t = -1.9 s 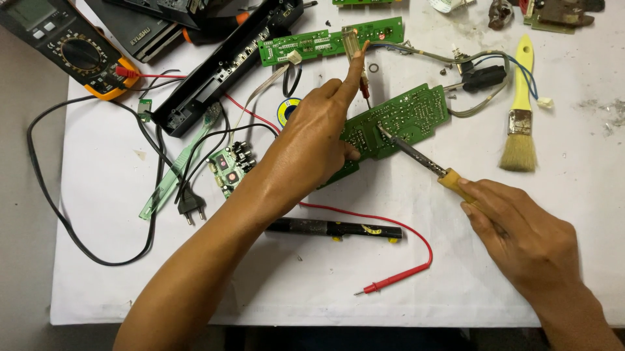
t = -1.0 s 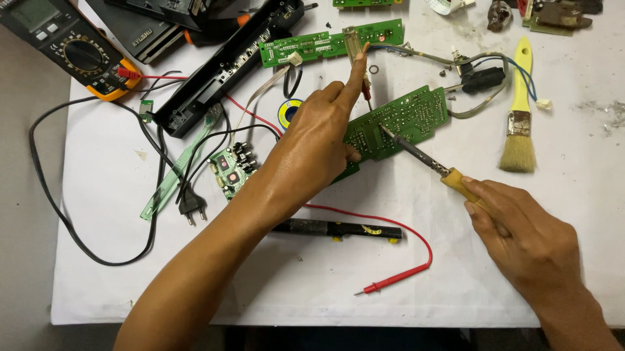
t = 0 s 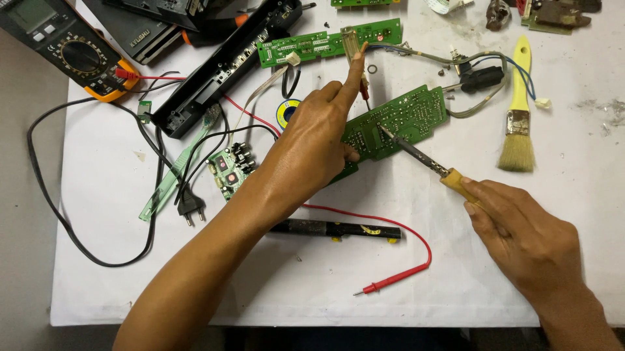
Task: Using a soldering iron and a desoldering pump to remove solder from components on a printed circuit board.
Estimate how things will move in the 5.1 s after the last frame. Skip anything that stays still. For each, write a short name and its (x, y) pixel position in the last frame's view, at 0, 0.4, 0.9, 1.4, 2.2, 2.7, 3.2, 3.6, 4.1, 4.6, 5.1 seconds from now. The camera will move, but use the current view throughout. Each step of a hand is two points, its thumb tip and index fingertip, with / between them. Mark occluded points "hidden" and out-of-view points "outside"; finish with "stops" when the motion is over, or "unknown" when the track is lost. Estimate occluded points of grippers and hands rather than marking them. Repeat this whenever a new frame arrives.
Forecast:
soldering iron with yellow handle: (449, 177) (455, 181) (453, 178) (453, 175) (438, 180) (430, 185) (429, 186) (432, 187) (434, 187) (436, 190) (440, 196)
right hand: (474, 203)/(469, 182) (478, 204)/(474, 187) (475, 203)/(468, 183) (475, 204)/(473, 181) (455, 210)/(453, 191) (448, 215)/(446, 199) (447, 214)/(444, 199) (450, 215)/(447, 198) (453, 213)/(449, 198) (456, 217)/(453, 203) (461, 223)/(457, 208)

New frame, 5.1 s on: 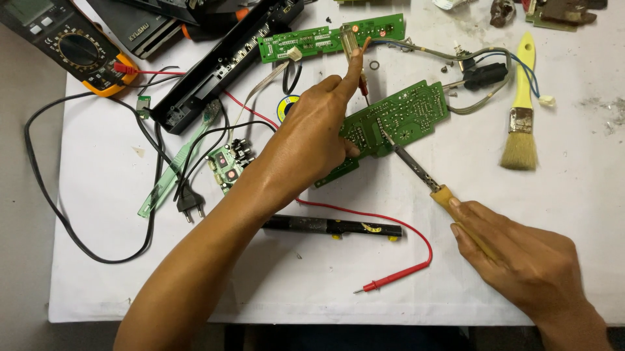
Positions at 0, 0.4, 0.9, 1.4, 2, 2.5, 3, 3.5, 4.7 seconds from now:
soldering iron with yellow handle: (440, 195) (497, 170) (483, 48) (511, 101) (552, 159) (550, 150) (590, 167) (616, 130) outside
clear-handled screwdriver: (357, 64) (364, 60) (415, 97) (446, 153) (452, 182) (449, 178) (462, 180) (486, 160) (515, 158)
large green and tan circuit board: (383, 129) (389, 128) (416, 143) (402, 158) (406, 168) (405, 168) (407, 168) stops
left hand: (348, 154)/(358, 50) (350, 151)/(363, 52) (367, 147)/(417, 118) (339, 179)/(384, 155) (365, 191)/(379, 178) (368, 190)/(379, 180) (364, 182)/(375, 174) (362, 179)/(375, 171) (367, 186)/(376, 179)
right hand: (462, 222)/(458, 207) (509, 206)/(537, 159) (458, 102)/(443, 83) (475, 152)/(466, 137) (491, 189)/(491, 177) (485, 187)/(488, 171) (509, 188)/(511, 175) (557, 152)/(535, 149) (604, 145)/(581, 142)

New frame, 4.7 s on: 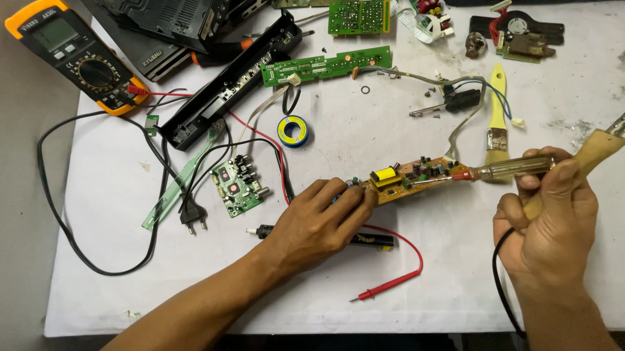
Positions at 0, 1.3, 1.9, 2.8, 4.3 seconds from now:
soldering iron with yellow handle: (601, 146) (556, 191) (519, 121) (453, 81) (436, 225)
clear-handled screwdriver: (493, 172) (439, 195) (417, 162) (389, 131) (360, 88)
large green and tan circuit board: (399, 182) (396, 177) (387, 169) (389, 163) (378, 147)
left hand: (362, 197)/(370, 190) (354, 190)/(367, 182) (375, 180)/(382, 153) (367, 168)/(397, 93) (359, 138)/(345, 50)
right hand: (566, 160)/(549, 157) (479, 198)/(487, 194) (448, 152)/(459, 145) (402, 120)/(416, 112) (450, 246)/(448, 220)

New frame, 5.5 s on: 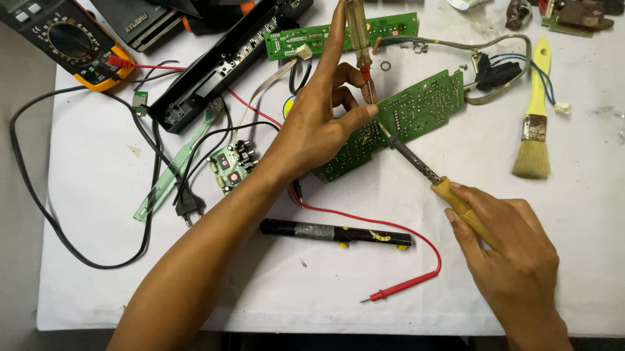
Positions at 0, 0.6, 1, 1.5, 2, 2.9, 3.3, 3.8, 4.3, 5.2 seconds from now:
soldering iron with yellow handle: (444, 188) (453, 178) (460, 170) (455, 168) (451, 169) (448, 174) (448, 177) stops
right hand: (454, 210)/(456, 189) (473, 199)/(466, 172) (476, 196)/(478, 165) (470, 192)/(474, 166) (463, 194)/(470, 170) (461, 198)/(466, 174) (462, 200)/(467, 177) stops

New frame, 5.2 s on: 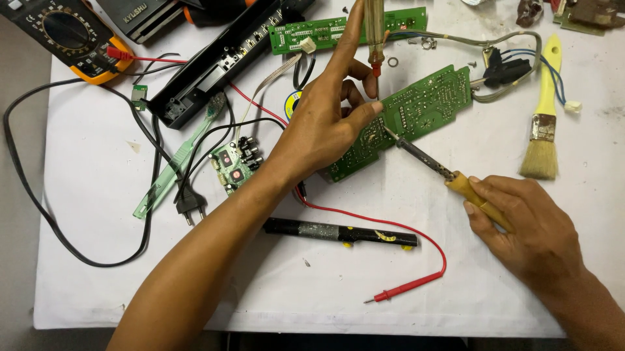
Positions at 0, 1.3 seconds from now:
soldering iron with yellow handle: (458, 181) (485, 174)
right hand: (471, 204)/(476, 183) (494, 195)/(506, 175)

